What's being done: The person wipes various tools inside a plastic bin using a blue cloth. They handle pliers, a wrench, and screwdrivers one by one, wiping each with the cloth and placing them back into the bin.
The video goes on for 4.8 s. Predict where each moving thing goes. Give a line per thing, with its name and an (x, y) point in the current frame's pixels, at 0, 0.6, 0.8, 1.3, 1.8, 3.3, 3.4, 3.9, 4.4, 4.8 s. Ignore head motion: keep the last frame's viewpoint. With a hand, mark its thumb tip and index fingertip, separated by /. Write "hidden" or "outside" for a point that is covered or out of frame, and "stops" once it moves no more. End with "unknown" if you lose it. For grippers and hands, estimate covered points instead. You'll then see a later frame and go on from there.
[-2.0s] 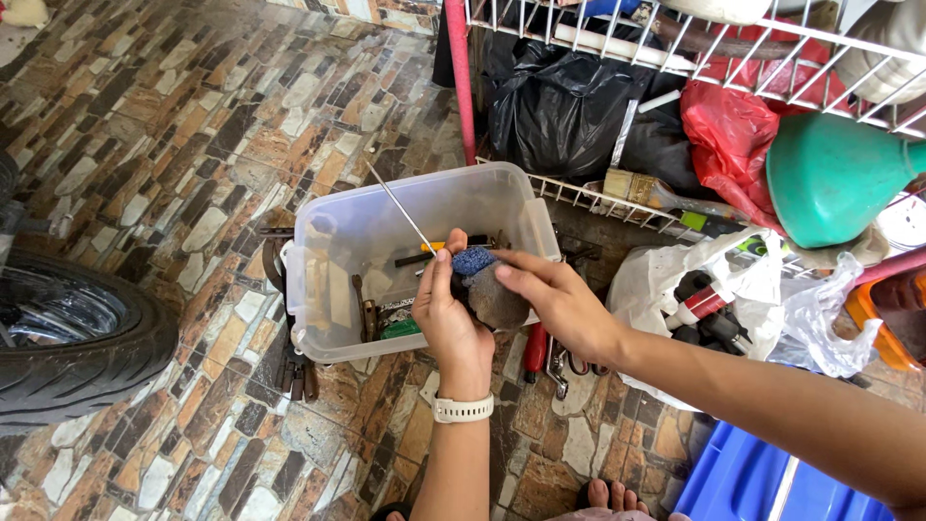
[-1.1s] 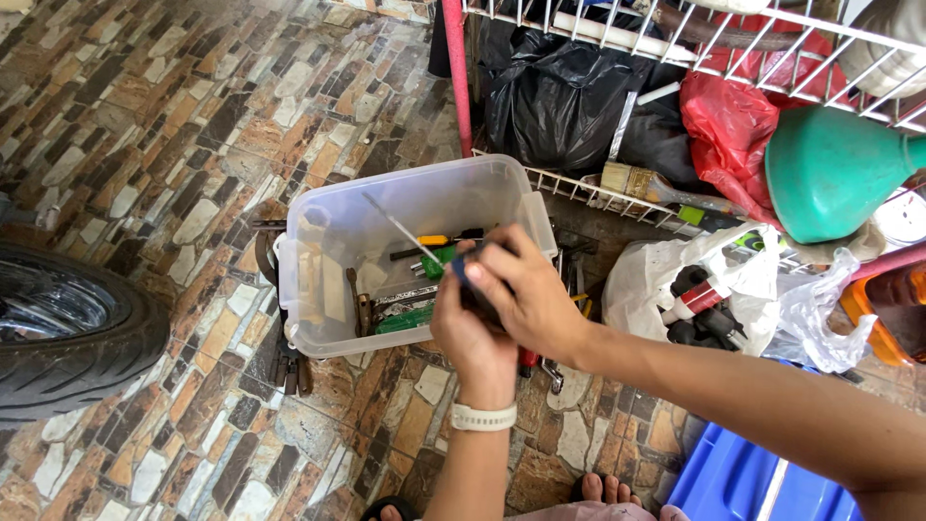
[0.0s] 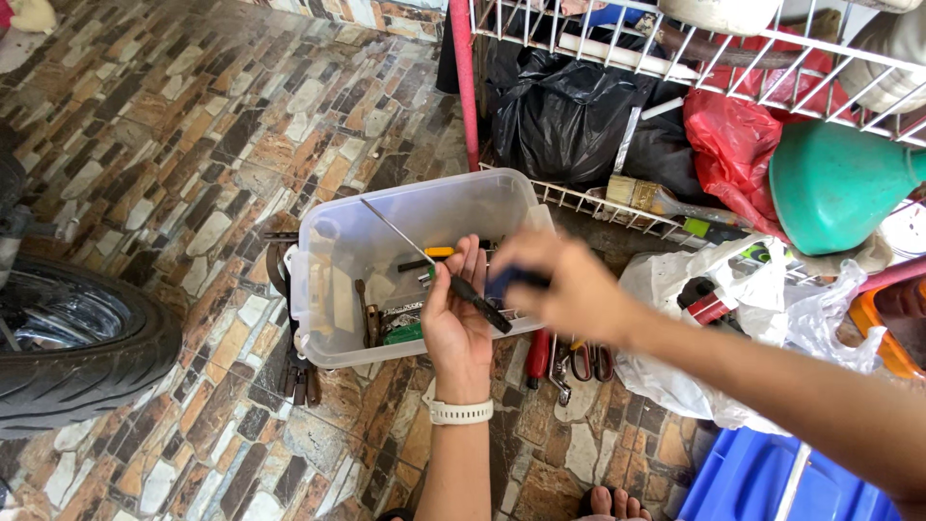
blue and grey cloth: (518, 281) (531, 259) (532, 224) (628, 185) (669, 139) (612, 204) (622, 198) (555, 242) (520, 293) (526, 295)
long black-handled screwdriver: (435, 265) (452, 259) (516, 227) (566, 279) (524, 321) (556, 280) (555, 274) (398, 236) (279, 275) (285, 303)
left hand: (436, 266)/(458, 258) (448, 255)/(469, 259) (513, 271)/(529, 276) (561, 287)/(567, 312) (530, 302)/(534, 334) (559, 295)/(560, 307) (549, 301)/(552, 303) (394, 262)/(384, 263) (289, 292)/(290, 298) (320, 309)/(318, 319)
right hand: (508, 296)/(497, 272) (527, 268)/(517, 246) (513, 243)/(518, 205) (596, 184)/(602, 163) (652, 126)/(642, 117) (580, 209)/(588, 195) (590, 199)/(599, 183) (531, 255)/(538, 245) (495, 307)/(508, 282) (502, 304)/(522, 281)

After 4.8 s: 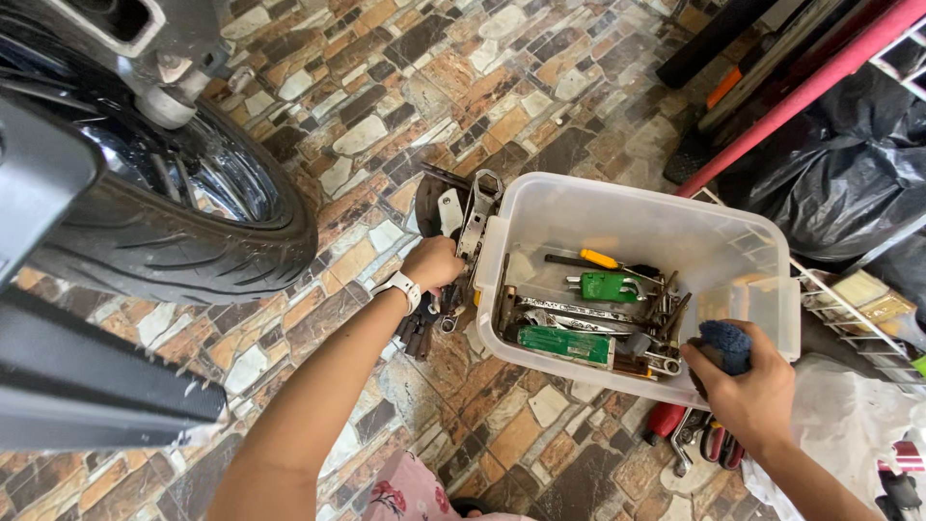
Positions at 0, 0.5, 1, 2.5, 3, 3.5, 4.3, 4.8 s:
blue and grey cloth: (721, 350) (715, 340) (714, 339) (717, 327) (717, 322) (660, 300) (620, 325) (584, 338)
long black-handled screwdriver: (421, 240) (396, 259) (408, 249) stops
hex key set in green holder: (606, 287) (606, 287) (606, 287) (624, 267) (605, 277) (580, 308) (568, 297) (579, 285)
left hand: (457, 261)/(447, 270) (398, 252)/(398, 254) (412, 226)/(400, 222) (606, 287)/(599, 263) (573, 268)/(609, 287) (556, 296)/(574, 314) (543, 286)/(568, 286) (546, 282)/(580, 302)
right hand: (687, 347)/(716, 331) (684, 335)/(715, 328) (682, 331)/(714, 323) (695, 325)/(723, 312) (690, 325)/(724, 308) (681, 301)/(680, 294) (622, 310)/(629, 289) (570, 344)/(576, 330)

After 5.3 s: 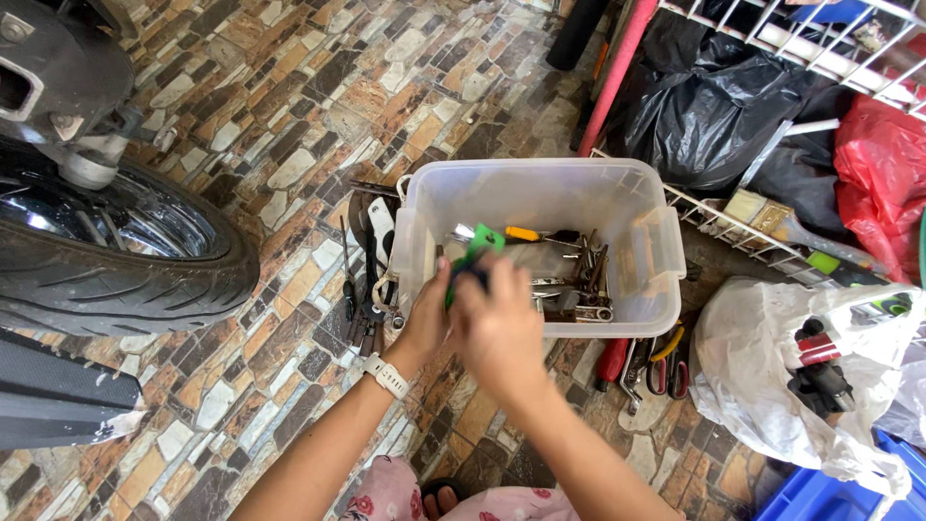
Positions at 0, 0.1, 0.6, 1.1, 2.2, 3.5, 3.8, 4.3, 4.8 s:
blue and grey cloth: (475, 275) (463, 307) (511, 256) (526, 262) (502, 244) (513, 291) (485, 269) (488, 254) (507, 248)
hex key set in green holder: (473, 260) (467, 264) (472, 277) (465, 268) (480, 293) (459, 255) (464, 251) (464, 255) (480, 270)
left hand: (437, 265)/(479, 268) (431, 250)/(470, 259) (457, 270)/(483, 272) (443, 264)/(475, 262) (467, 280)/(491, 280) (440, 258)/(463, 241) (443, 260)/(470, 251) (441, 261)/(465, 247) (460, 271)/(491, 266)
right hand: (460, 298)/(462, 280) (446, 329)/(449, 312) (493, 257)/(500, 244) (515, 256)/(518, 239) (512, 279)/(489, 268) (499, 299)/(496, 283) (468, 291)/(466, 269) (473, 277)/(469, 250) (493, 267)/(489, 240)

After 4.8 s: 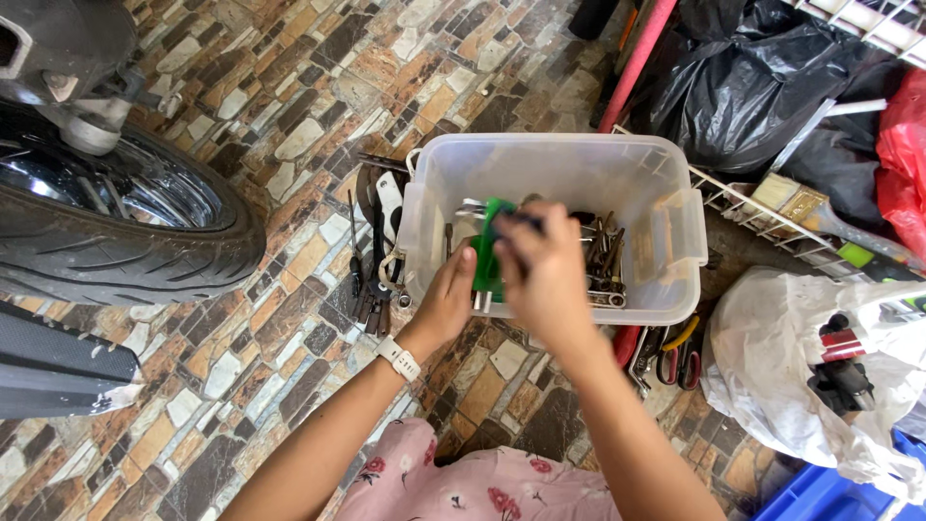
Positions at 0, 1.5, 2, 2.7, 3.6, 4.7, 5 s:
blue and grey cloth: (518, 226) (526, 237) (563, 224) (587, 239) (542, 268) (535, 278) (535, 297)
hex key set in green holder: (489, 249) (487, 251) (509, 267) (524, 271) stops
left hand: (468, 249)/(500, 245) (464, 241)/(492, 272) (497, 267)/(506, 257) (526, 309)/(500, 266) (527, 316)/(502, 251) stops
right hand: (503, 245)/(499, 217) (514, 265)/(507, 249) (533, 241)/(561, 207) (568, 251)/(580, 227) (526, 273)/(535, 253) (523, 284)/(527, 261) (524, 314)/(524, 297)

